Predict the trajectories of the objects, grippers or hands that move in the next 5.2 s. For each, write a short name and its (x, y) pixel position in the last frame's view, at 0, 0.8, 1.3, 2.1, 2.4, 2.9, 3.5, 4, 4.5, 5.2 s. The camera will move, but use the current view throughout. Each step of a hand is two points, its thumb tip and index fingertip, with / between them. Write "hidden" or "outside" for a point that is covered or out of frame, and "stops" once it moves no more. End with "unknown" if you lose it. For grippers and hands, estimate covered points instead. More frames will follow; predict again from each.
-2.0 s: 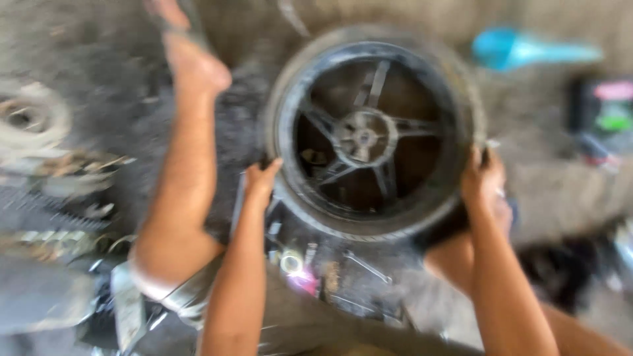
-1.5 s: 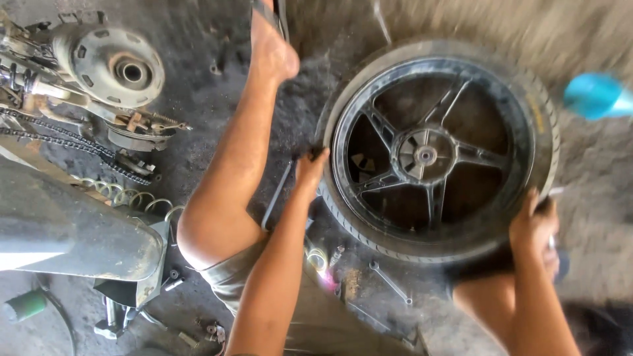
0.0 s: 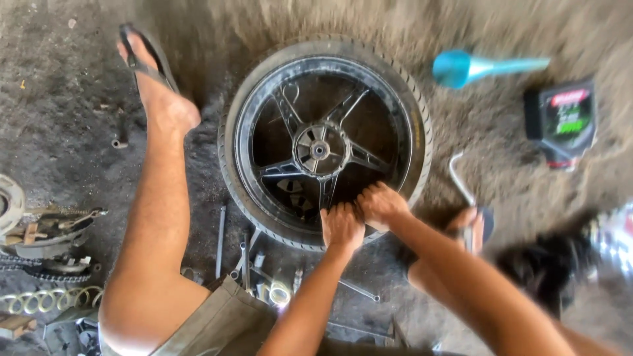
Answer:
motorcycle wheel with tire: (320, 149) (318, 160) (313, 160) (329, 138) (299, 141) (272, 152) (305, 149) stops
coiled yellowish air hose with inflator nozzle: (279, 294) (279, 294) (279, 294) (279, 294) (279, 294) (279, 294) (261, 254) (251, 275) (299, 230) (297, 228)
left hand: (355, 213)/(351, 200) (378, 209)/(366, 196) (386, 191)/(365, 173) (375, 196)/(368, 179) (254, 196)/(250, 189) (229, 203)/(230, 185) (274, 245)/(290, 205) (276, 241)/(285, 206) (264, 239)/(286, 198) (274, 220)/(286, 204)
right hand: (366, 207)/(366, 204) (375, 202)/(379, 197) (381, 178)/(375, 171) (390, 172)/(385, 164) (307, 242)/(305, 237) (266, 278)/(272, 254) (286, 221)/(292, 218) (250, 253)/(267, 256) (310, 208)/(310, 201) (303, 207)/(306, 205)

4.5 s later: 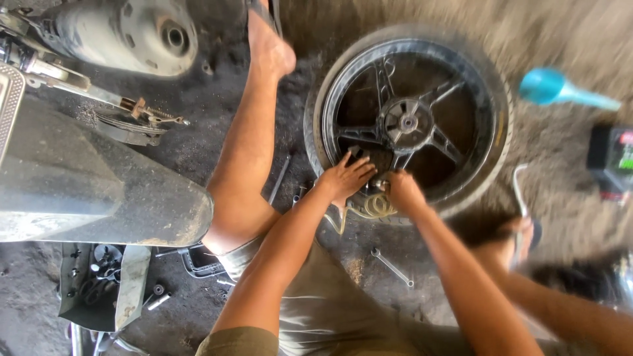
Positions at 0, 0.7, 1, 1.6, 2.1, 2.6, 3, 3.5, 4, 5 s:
left hand: (341, 207)/(373, 170) (354, 190)/(368, 177) (354, 187)/(364, 181) (362, 183)/(371, 179) (356, 178)/(368, 184) (343, 204)/(364, 189) (347, 200)/(366, 188) stops
right hand: (386, 187)/(386, 180) (383, 183)/(385, 182) (380, 185)/(379, 184) (379, 188)/(381, 189) stops

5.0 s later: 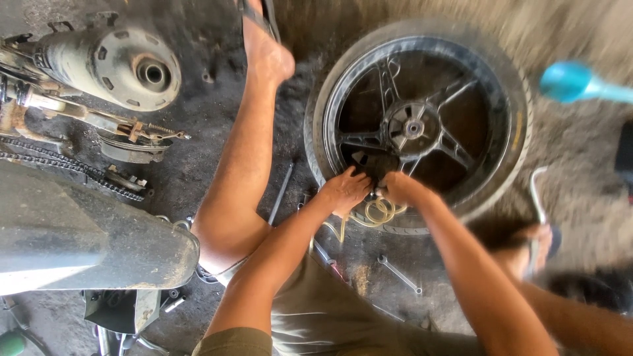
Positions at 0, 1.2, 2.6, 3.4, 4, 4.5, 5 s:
left hand: (347, 202)/(366, 191) (354, 196)/(367, 192) (348, 200)/(364, 189) (350, 199)/(369, 188) (350, 200)/(370, 187) (358, 193)/(371, 188) (361, 190)/(371, 189)

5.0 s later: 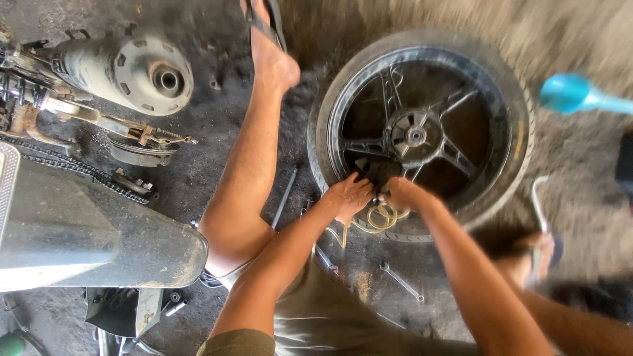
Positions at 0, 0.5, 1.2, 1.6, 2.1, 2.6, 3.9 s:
left hand: (359, 199)/(369, 198) (357, 203)/(368, 200) (358, 201)/(365, 201) (354, 206)/(364, 201) (351, 211)/(364, 200) (355, 204)/(364, 201) (342, 226)/(363, 203)

